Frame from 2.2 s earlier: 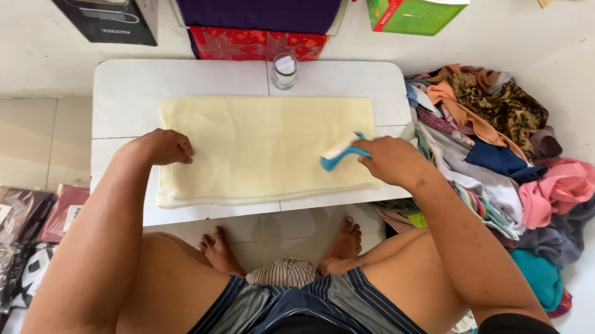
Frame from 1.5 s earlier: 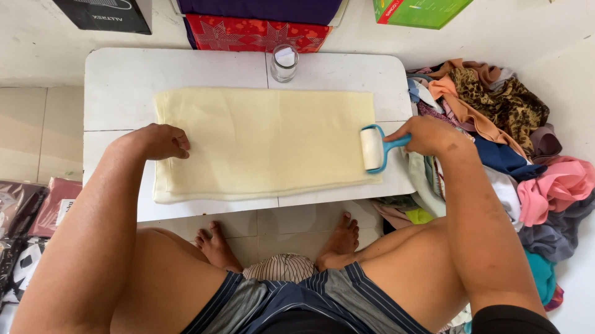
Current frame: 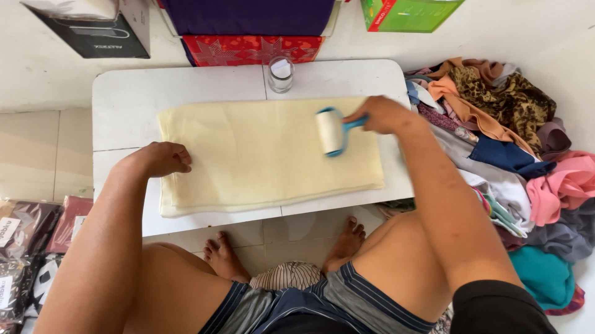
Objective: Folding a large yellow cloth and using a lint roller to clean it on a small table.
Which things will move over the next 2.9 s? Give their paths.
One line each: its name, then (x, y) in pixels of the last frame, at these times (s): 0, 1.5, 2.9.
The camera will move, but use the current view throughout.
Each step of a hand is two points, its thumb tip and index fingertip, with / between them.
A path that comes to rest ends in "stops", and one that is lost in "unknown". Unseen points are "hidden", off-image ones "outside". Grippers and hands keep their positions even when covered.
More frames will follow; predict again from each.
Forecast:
blue-handled lint roller: (338, 129) (249, 127) (196, 176)
left hand: (185, 171)/(184, 165) (173, 152)/(166, 145) (162, 153)/(158, 144)
right hand: (366, 130)/(346, 123) (273, 126)/(252, 122) (223, 176)/(200, 171)

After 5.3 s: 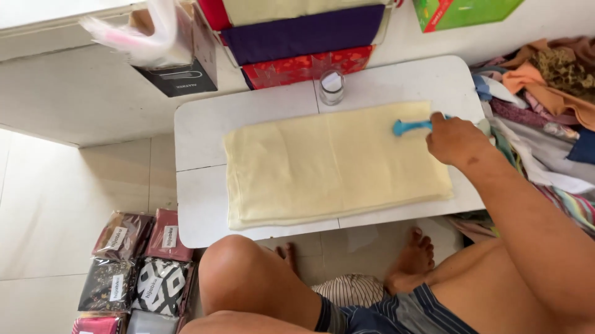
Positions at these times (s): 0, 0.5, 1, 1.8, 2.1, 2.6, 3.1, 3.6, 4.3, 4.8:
folded pale yellow cloth: (335, 165) (335, 165) (335, 165) (335, 165) (335, 165) (319, 181) (323, 189) (336, 196) (325, 174) (320, 172)
blue-handled lint roller: (414, 125) (414, 170) (447, 53) (510, 18) stops
right hand: (435, 131)/(440, 121) (447, 170)/(451, 183) (482, 83)/(475, 55) (387, 177)/(390, 166) (405, 230)/(388, 191) (419, 212)/(408, 210) (449, 208)/(439, 203) (461, 144)/(459, 142) (412, 118)/(410, 99) (400, 172)/(381, 134)

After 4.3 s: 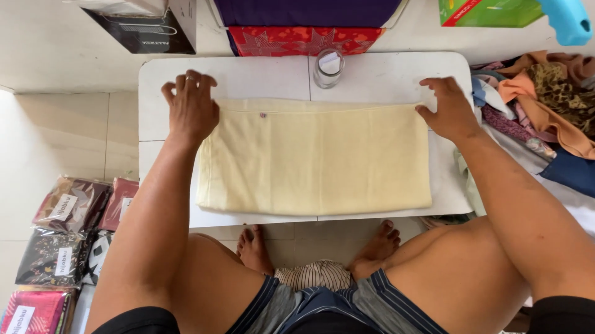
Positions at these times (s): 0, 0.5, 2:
blue-handled lint roller: (562, 15) (562, 15) (467, 23)
left hand: (214, 108)/(214, 90) (243, 181)/(237, 123) (232, 167)/(236, 139)
right hand: (418, 110)/(419, 88) (397, 168)/(383, 124) (507, 66)/(530, 27)

